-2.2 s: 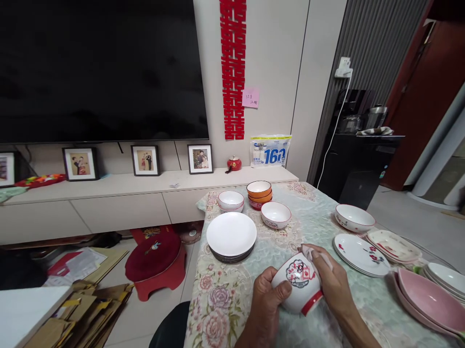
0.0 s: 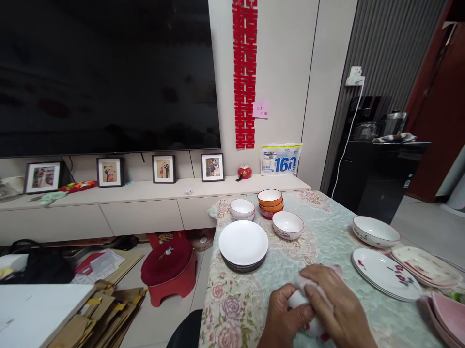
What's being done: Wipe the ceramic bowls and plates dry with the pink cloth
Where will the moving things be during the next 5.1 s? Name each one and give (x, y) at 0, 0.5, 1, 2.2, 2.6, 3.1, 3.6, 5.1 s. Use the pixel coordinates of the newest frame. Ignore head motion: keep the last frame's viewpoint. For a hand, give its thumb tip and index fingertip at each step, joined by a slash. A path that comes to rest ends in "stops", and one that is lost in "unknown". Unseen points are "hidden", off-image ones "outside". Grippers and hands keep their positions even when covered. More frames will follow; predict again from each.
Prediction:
white bowl with red rim and floral print: (309, 311) (320, 301) (305, 304) (314, 299) (303, 288) (311, 290) (306, 286) (306, 282)
pink cloth: (311, 288) (333, 270) (310, 285) (324, 269) (318, 272) (335, 280) (344, 298) (305, 291)
left hand: (317, 310)/(309, 309) (305, 304)/(303, 301) (313, 304)/(307, 306) (304, 296)/(307, 293) (297, 285)/(301, 275) (289, 281)/(293, 272) (277, 268)/(286, 260) (305, 288)/(298, 268)
right hand: (307, 289)/(301, 277) (333, 260)/(323, 261) (308, 289)/(298, 272) (325, 271)/(312, 260) (318, 278)/(308, 257) (330, 259)/(315, 260) (328, 272)/(318, 267) (312, 300)/(299, 295)

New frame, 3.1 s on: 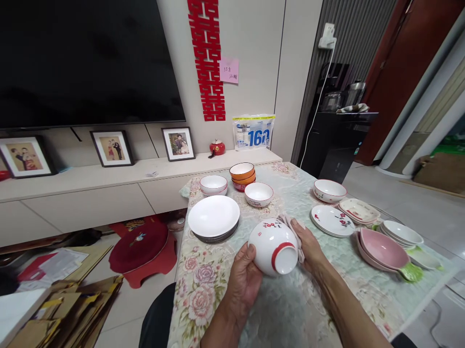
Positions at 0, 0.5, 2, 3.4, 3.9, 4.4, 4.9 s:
white bowl with red rim and floral print: (274, 246) (270, 245) (270, 241) (264, 238) (262, 235) stops
pink cloth: (294, 235) (300, 248) (270, 248) (263, 259) (265, 256) (264, 255) (267, 252)
left hand: (255, 243)/(259, 235) (246, 234)/(254, 226) (268, 247)/(265, 231) (254, 238)/(248, 225) (256, 240)/(247, 225) stops
right hand: (291, 218)/(280, 221) (288, 229)/(281, 227) (275, 254)/(265, 253) (264, 270)/(249, 259) (259, 262)/(251, 254) (261, 261)/(252, 254) (262, 255)/(254, 251)

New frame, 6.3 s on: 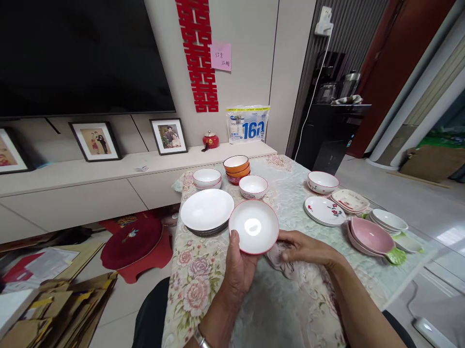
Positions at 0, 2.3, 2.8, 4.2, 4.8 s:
white bowl with red rim and floral print: (254, 227) hidden (323, 176) stops
white bowl with red rim and floral print: (253, 187) (253, 187) (253, 187) (265, 214) (264, 220)
left hand: (234, 228)/(240, 216) (274, 237)/(273, 235) (273, 240)/(273, 237) (254, 223)/(253, 221) (252, 224)/(259, 226)

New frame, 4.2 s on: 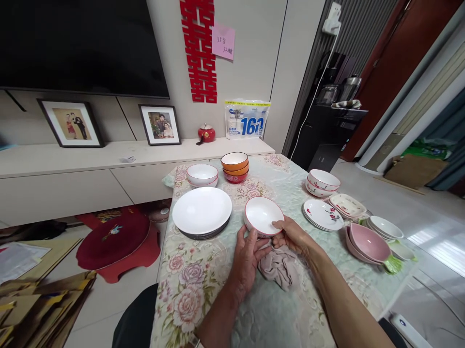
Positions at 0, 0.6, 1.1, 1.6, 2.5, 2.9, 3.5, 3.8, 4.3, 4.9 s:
white bowl with red rim and floral print: (264, 217) (264, 223) (265, 224) (264, 229) (263, 229) (266, 231) (261, 227) stops
pink cloth: (277, 264) (277, 264) (277, 264) (277, 264) (285, 231) (272, 244) (265, 248) (264, 247) (262, 244) (261, 243)
left hand: (254, 228)/(251, 224) (252, 229)/(258, 230) (251, 229)/(252, 233) (252, 231)/(257, 229) (263, 239)/(250, 228) (277, 251)/(255, 228) (256, 234)/(249, 226) (261, 237)/(248, 223) (256, 234)/(246, 219) (255, 232)/(243, 220)
right hand: (270, 224)/(267, 219) (273, 219)/(267, 232) (273, 224)/(270, 220) unknown

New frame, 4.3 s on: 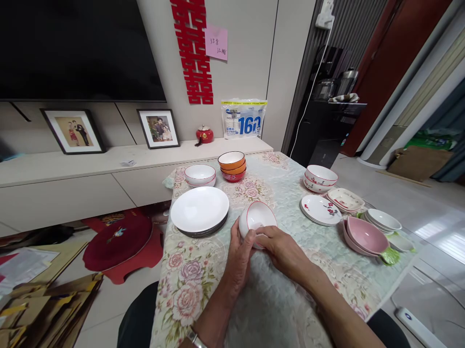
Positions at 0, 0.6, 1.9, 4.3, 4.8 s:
white bowl with red rim and floral print: (257, 221) (257, 221) (257, 222) hidden (264, 238)
pink cloth: (260, 241) (258, 240) hidden (264, 232) (265, 231)
right hand: (262, 246)/(252, 249) (263, 246)/(249, 248) (254, 246)/(246, 238) (268, 238)/(260, 235) (268, 239)/(262, 235)

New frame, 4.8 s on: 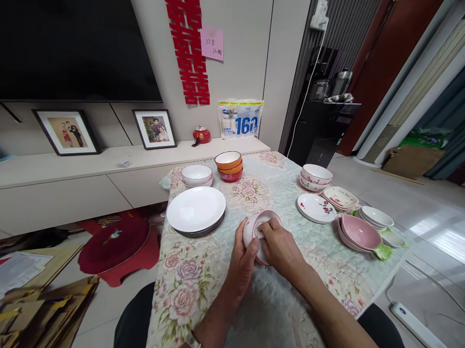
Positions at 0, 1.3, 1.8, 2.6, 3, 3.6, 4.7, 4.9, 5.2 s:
white bowl with red rim and floral print: (260, 236) (265, 242) (257, 251) (260, 253) (273, 249) (267, 241) (256, 244) (259, 240) (255, 248)
pink cloth: (262, 229) (276, 214) (254, 234) (254, 232) (271, 223) (275, 213) (274, 224) (272, 218) (257, 234)
left hand: (255, 237)/(248, 219) (250, 233)/(249, 219) (275, 262)/(251, 221) (279, 267)/(248, 220) (279, 272)/(250, 220) (262, 245)/(247, 221) (250, 236)/(234, 220) (258, 241)/(240, 219) (266, 250)/(244, 218)
right hand: (264, 237)/(258, 234) (278, 214)/(271, 212) (263, 240)/(254, 235) (257, 243)/(253, 248) (278, 216)/(270, 220) (274, 224)/(269, 210) (263, 234)/(261, 227) (270, 227)/(264, 218) (264, 233)/(253, 225)

